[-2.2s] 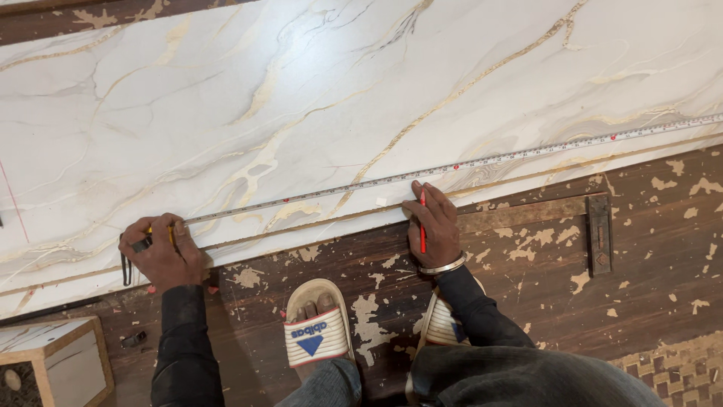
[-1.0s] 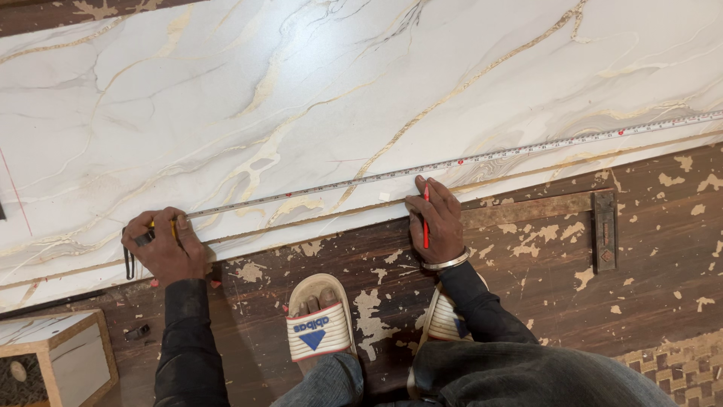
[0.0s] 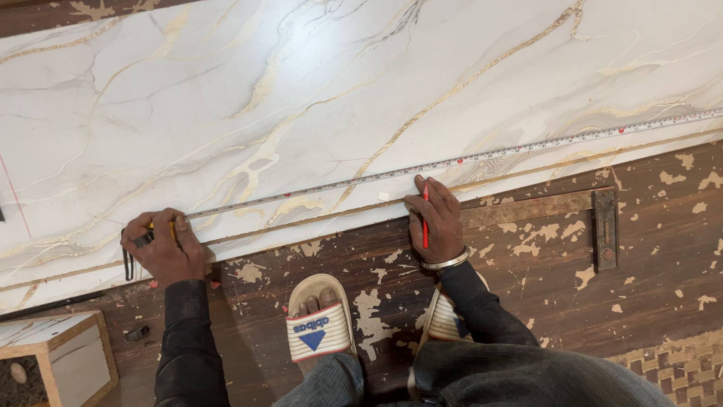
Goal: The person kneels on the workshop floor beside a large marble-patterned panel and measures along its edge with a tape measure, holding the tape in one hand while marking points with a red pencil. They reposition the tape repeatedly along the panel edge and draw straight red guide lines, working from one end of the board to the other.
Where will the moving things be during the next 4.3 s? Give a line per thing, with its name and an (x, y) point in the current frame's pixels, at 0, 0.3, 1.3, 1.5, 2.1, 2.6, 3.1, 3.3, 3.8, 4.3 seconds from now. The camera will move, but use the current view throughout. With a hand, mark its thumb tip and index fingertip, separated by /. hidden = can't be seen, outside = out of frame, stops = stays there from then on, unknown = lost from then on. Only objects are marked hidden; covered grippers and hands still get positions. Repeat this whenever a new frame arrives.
red pencil: (426, 216) (426, 216) (468, 196) (464, 181) (452, 186) (438, 188) (441, 186) (436, 188) stops
right hand: (414, 210)/(409, 198) (413, 209)/(409, 198) (470, 183)/(446, 175) (456, 167)/(443, 167) (437, 170)/(435, 164) (421, 175)/(421, 171) (424, 175)/(421, 174) (416, 182)/(417, 176) (410, 185)/(416, 180) (410, 185)/(414, 183)

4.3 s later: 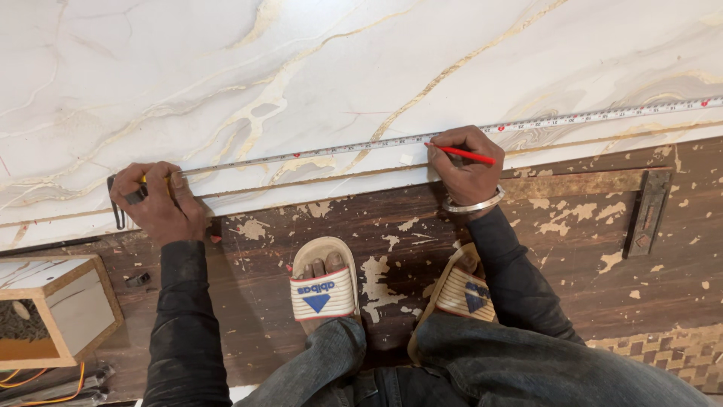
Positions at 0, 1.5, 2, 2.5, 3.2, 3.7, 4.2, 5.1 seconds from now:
yellow and black tape measure: (142, 188) (144, 187) (144, 185) (143, 186) (146, 184) (155, 182) (171, 176) (172, 178)
red pencil: (461, 153) (463, 153) (473, 157) (438, 252) (447, 222) (459, 165) (483, 209) (365, 222)
left hand: (175, 174)/(176, 177) (174, 173)/(177, 174) (174, 176)/(179, 175) (174, 173)/(178, 174) (177, 173)/(180, 174) (186, 173)/(184, 170) (199, 165)/(198, 164) (199, 167)/(197, 163)
right hand: (435, 144)/(440, 143) (437, 144)/(441, 141) (443, 144)/(447, 144) (417, 258)/(424, 258) (431, 219)/(433, 234) (438, 171)/(445, 185) (461, 207)/(463, 222) (345, 228)/(355, 242)

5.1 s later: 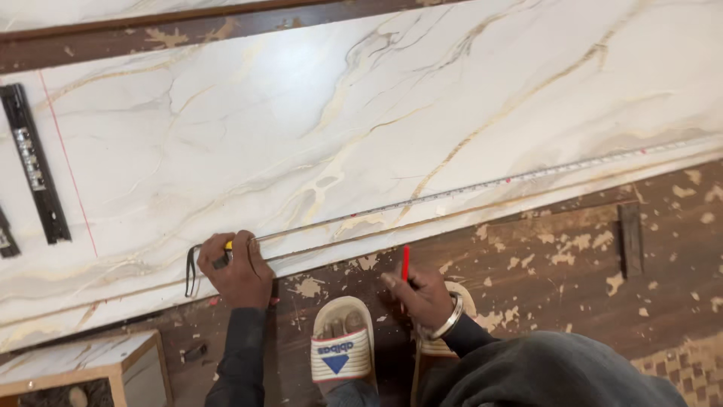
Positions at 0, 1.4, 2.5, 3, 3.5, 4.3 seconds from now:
yellow and black tape measure: (227, 250) (229, 249) (171, 263) stops
red pencil: (406, 271) (397, 237) (374, 240) (386, 241) (376, 243) (404, 207)
left hand: (250, 238)/(249, 234) (256, 241)/(252, 237) (204, 253)/(199, 250) stops
right hand: (389, 278)/(397, 292) (384, 244)/(390, 259) (362, 251)/(373, 264) (374, 249)/(377, 262) (364, 253)/(376, 269) (381, 208)/(378, 212)

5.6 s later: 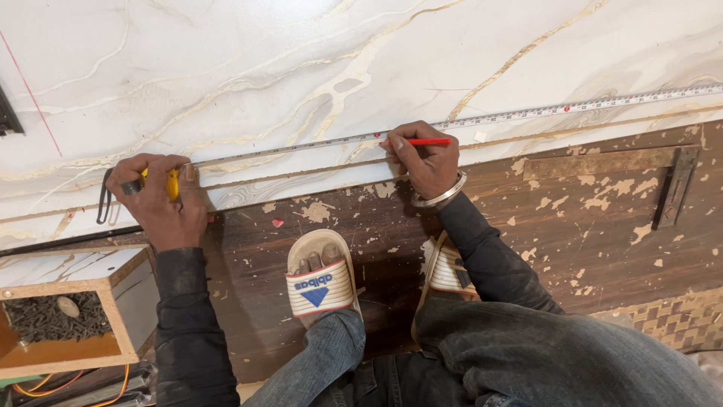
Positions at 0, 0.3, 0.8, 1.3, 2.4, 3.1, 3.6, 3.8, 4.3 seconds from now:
red pencil: (418, 142) (416, 144) (415, 146) (415, 198) (401, 170) (387, 152) stops
right hand: (396, 136)/(391, 136) (395, 138)/(391, 138) (394, 140)/(389, 139) (396, 194)/(388, 194) (391, 170)/(386, 151) (368, 145)/(365, 139) stops

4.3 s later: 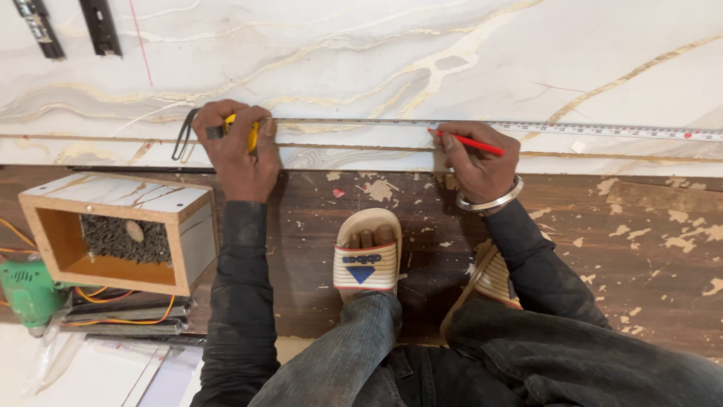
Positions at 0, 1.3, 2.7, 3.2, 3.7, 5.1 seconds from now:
yellow and black tape measure: (237, 129) (237, 126) (245, 120) (246, 119) (235, 122) (207, 78)
red pencil: (468, 141) (468, 136) (467, 198) (469, 197) (453, 202) (460, 201)
left hand: (266, 122)/(266, 120) (267, 120)/(267, 117) (274, 114)/(273, 109) (276, 116)/(274, 111) (263, 122)/(258, 113) (232, 81)/(232, 79)
right hand: (448, 131)/(444, 124) (450, 130)/(444, 124) (454, 193)/(445, 179) (455, 190)/(447, 176) (442, 199)/(435, 184) (448, 198)/(445, 182)

